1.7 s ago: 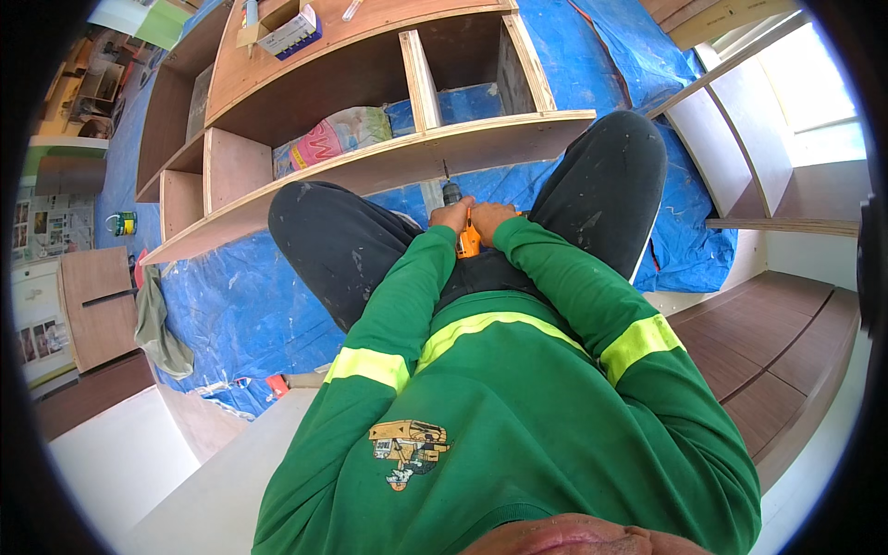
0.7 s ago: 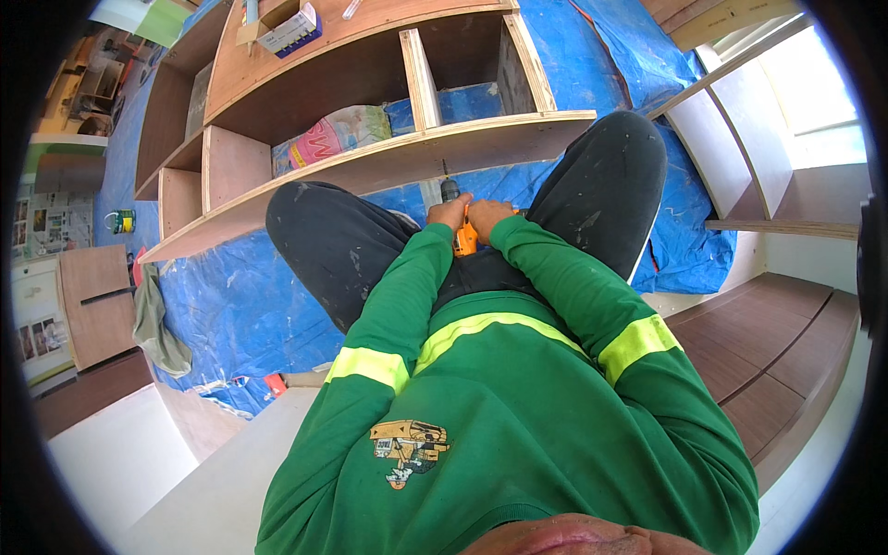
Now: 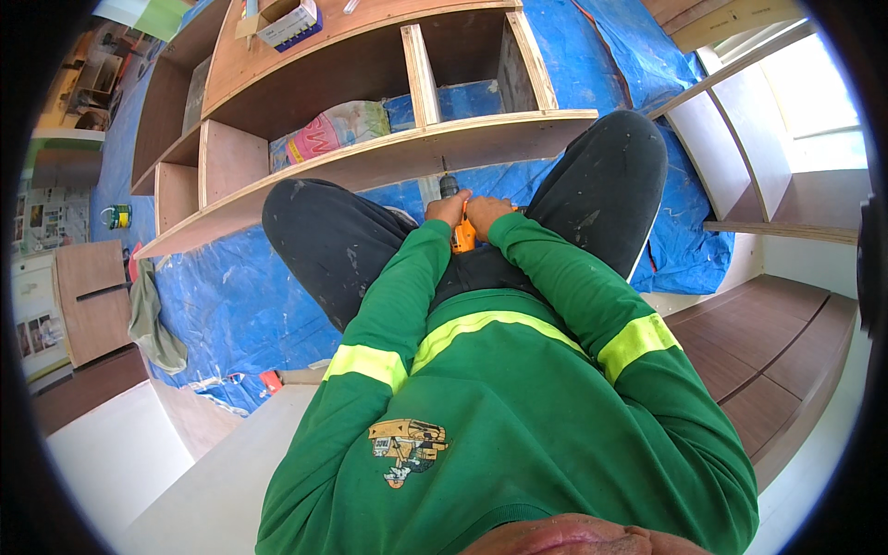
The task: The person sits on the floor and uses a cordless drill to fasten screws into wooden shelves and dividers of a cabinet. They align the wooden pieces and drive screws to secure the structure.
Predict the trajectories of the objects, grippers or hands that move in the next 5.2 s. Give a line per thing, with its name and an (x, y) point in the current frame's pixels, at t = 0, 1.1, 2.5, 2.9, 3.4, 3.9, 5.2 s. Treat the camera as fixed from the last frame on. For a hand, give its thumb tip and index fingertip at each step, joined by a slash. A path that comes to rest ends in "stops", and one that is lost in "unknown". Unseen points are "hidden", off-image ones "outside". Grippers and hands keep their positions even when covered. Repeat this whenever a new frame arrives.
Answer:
left hand: (465, 193)/(451, 207) (467, 188)/(452, 204) (462, 174)/(448, 204) (428, 189)/(429, 184) (418, 182)/(416, 176) (438, 180)/(437, 174) (455, 187)/(462, 188)
right hand: (482, 227)/(476, 215) (481, 224)/(475, 213) (490, 224)/(491, 220) (481, 229)/(482, 224) (474, 233)/(474, 227) (481, 232)/(481, 227) (494, 226)/(493, 221)

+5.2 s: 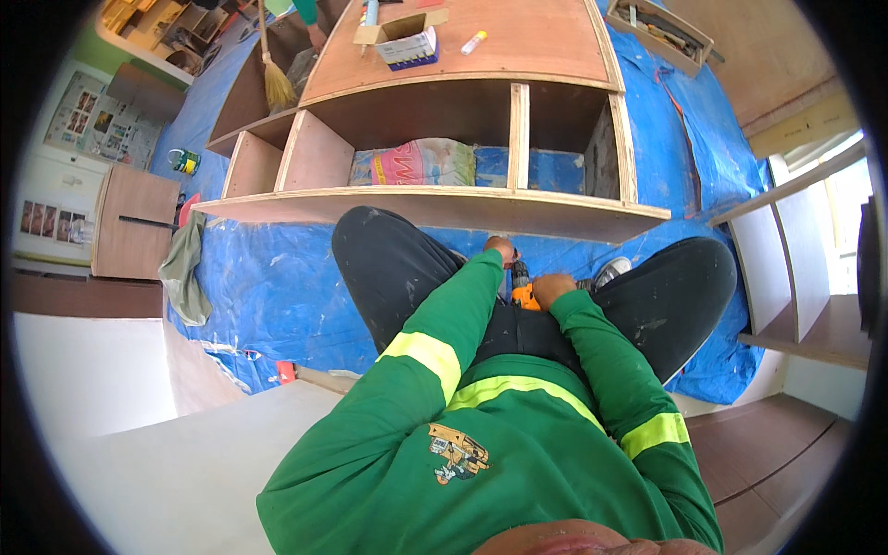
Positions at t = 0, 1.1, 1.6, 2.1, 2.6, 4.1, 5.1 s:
orange cordless drill: (524, 293) (512, 292) (512, 292) (506, 291) (512, 296) (503, 294) (513, 299)
left hand: (508, 247)/(515, 249) (494, 226)/(500, 230) (494, 233)/(501, 235) (493, 233)/(500, 235) (507, 243)/(514, 244) (496, 237)/(496, 243) (529, 269)/(528, 293)
right hand: (539, 295)/(539, 289) (528, 291)/(527, 283) (529, 295)/(527, 282) (526, 300)/(524, 283) (524, 313)/(525, 298) (517, 311)/(519, 283) (520, 313)/(526, 288)

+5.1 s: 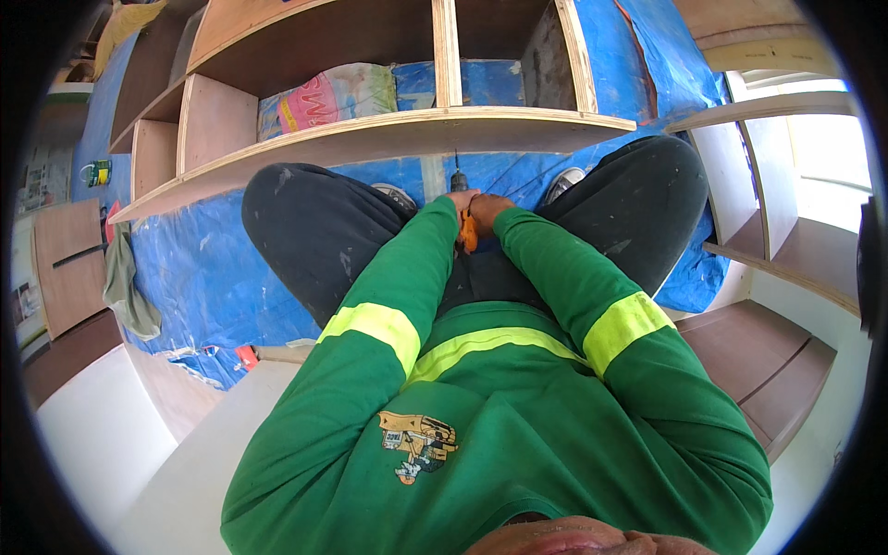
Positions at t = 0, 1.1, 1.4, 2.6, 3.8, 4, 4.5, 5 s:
orange cordless drill: (466, 222) (464, 227) (464, 222) (466, 221) (464, 217) (464, 217) (476, 234) (679, 68)
left hand: (480, 188)/(482, 214) (469, 186)/(476, 204) (469, 184)/(472, 202) (476, 183)/(478, 199) (474, 172)/(480, 190) (475, 172)/(482, 195) (470, 165)/(463, 190) (381, 142)/(404, 147)
right hand: (477, 238)/(480, 210) (474, 234)/(475, 217) (475, 227)/(474, 214) (478, 224)/(478, 208) (478, 223)/(473, 204) (476, 222)/(474, 203) (487, 234)/(484, 217) (683, 81)/(699, 49)

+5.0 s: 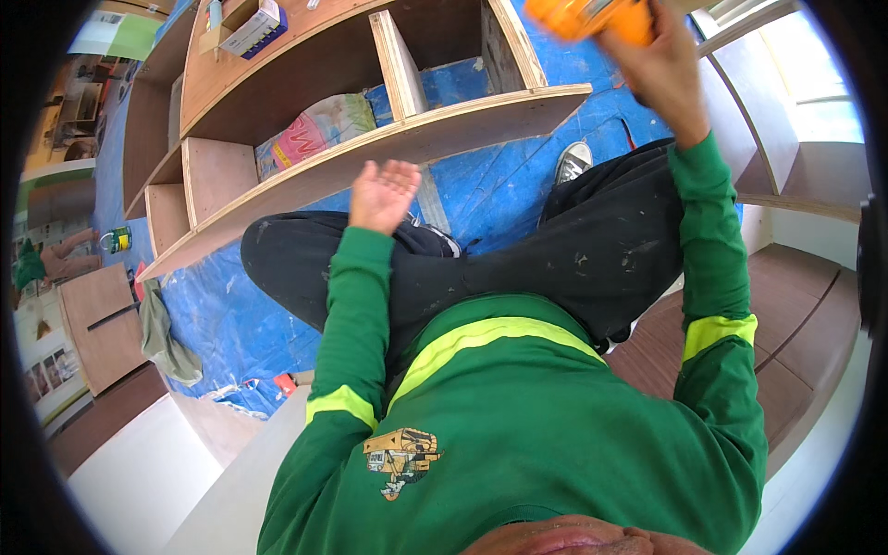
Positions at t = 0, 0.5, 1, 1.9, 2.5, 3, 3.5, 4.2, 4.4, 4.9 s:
orange cordless drill: (594, 14) (637, 65) (635, 73) (686, 38) (663, 32) (706, 69) (698, 65) (725, 64) (689, 69) (674, 72)
left hand: (364, 162)/(386, 161) (384, 162)/(406, 153) (393, 147)/(411, 140) (435, 144)/(439, 141) (490, 120)/(490, 112) (412, 84)/(377, 81) (392, 63)/(377, 81) (384, 74)/(386, 79) (389, 77)/(389, 78) (414, 74)/(388, 49)
right hand: (601, 24)/outside outside/(680, 1) (676, 4)/(667, 8) (659, 11)/(653, 13) (646, 4)/(643, 14) (698, 40)/(691, 44) (694, 38)/(683, 37) (715, 60)/(681, 22) (668, 58)/(645, 33) (659, 57)/(632, 44)

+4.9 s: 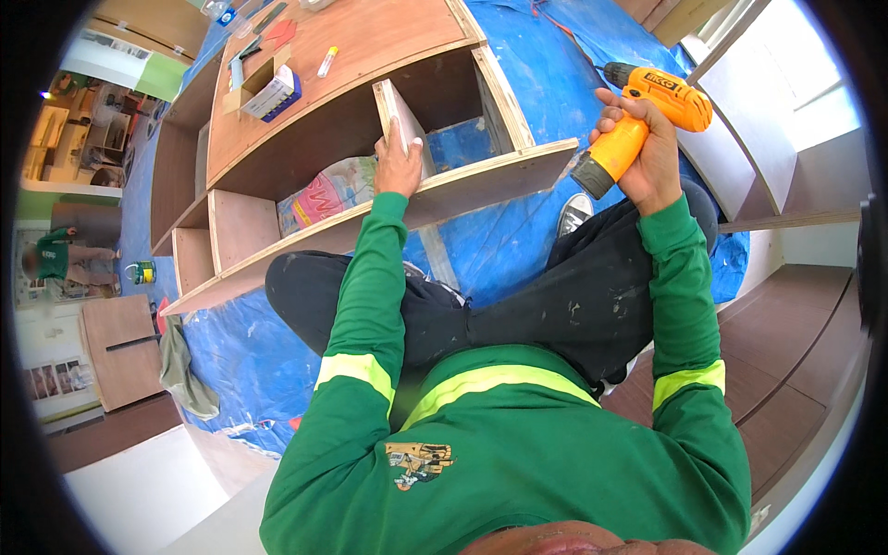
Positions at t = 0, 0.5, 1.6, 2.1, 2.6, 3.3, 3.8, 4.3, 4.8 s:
orange cordless drill: (644, 114) (646, 124) (634, 129) (636, 129) (643, 133) (602, 130) (559, 151) (554, 158) (538, 164)
left hand: (415, 141)/(391, 117) (402, 109)/(380, 84) (386, 114)/(380, 95) (393, 115)/(378, 98) (410, 183)/(395, 153) (413, 182)/(401, 150) (412, 182)/(400, 151) stops
right hand: (626, 101)/(602, 93) (629, 112)/(602, 103) (616, 120)/(594, 115) (619, 121)/(597, 117) (626, 125)/(605, 122) (577, 137)/(565, 135) (533, 169)/(534, 163) (527, 175)/(531, 173) (514, 183)/(516, 174)

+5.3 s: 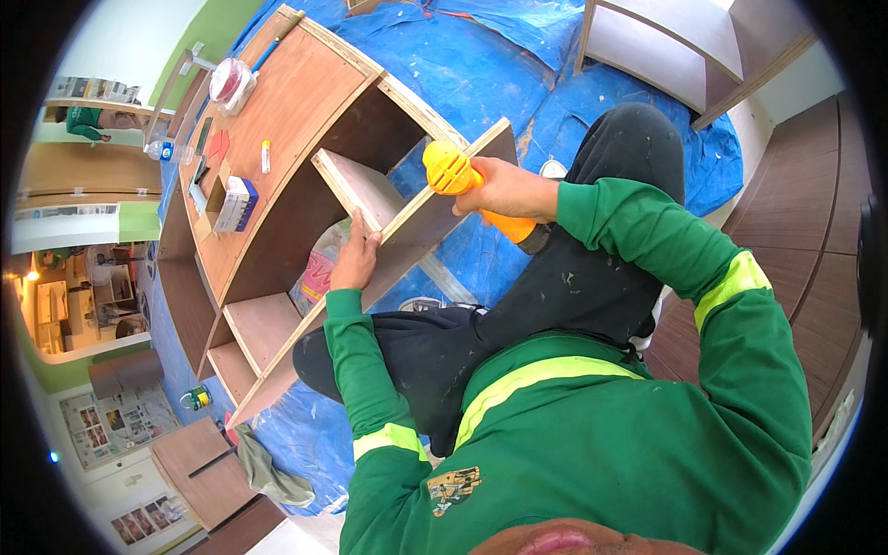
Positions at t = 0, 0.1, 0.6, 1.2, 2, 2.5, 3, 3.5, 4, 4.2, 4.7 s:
orange cordless drill: (463, 180) (464, 185) (468, 205) (471, 229) (486, 241) stops
right hand: (455, 210)/(453, 195) (457, 215)/(454, 199) (470, 234)/(468, 211) (486, 241)/(480, 212) (514, 231)/(486, 213) stops

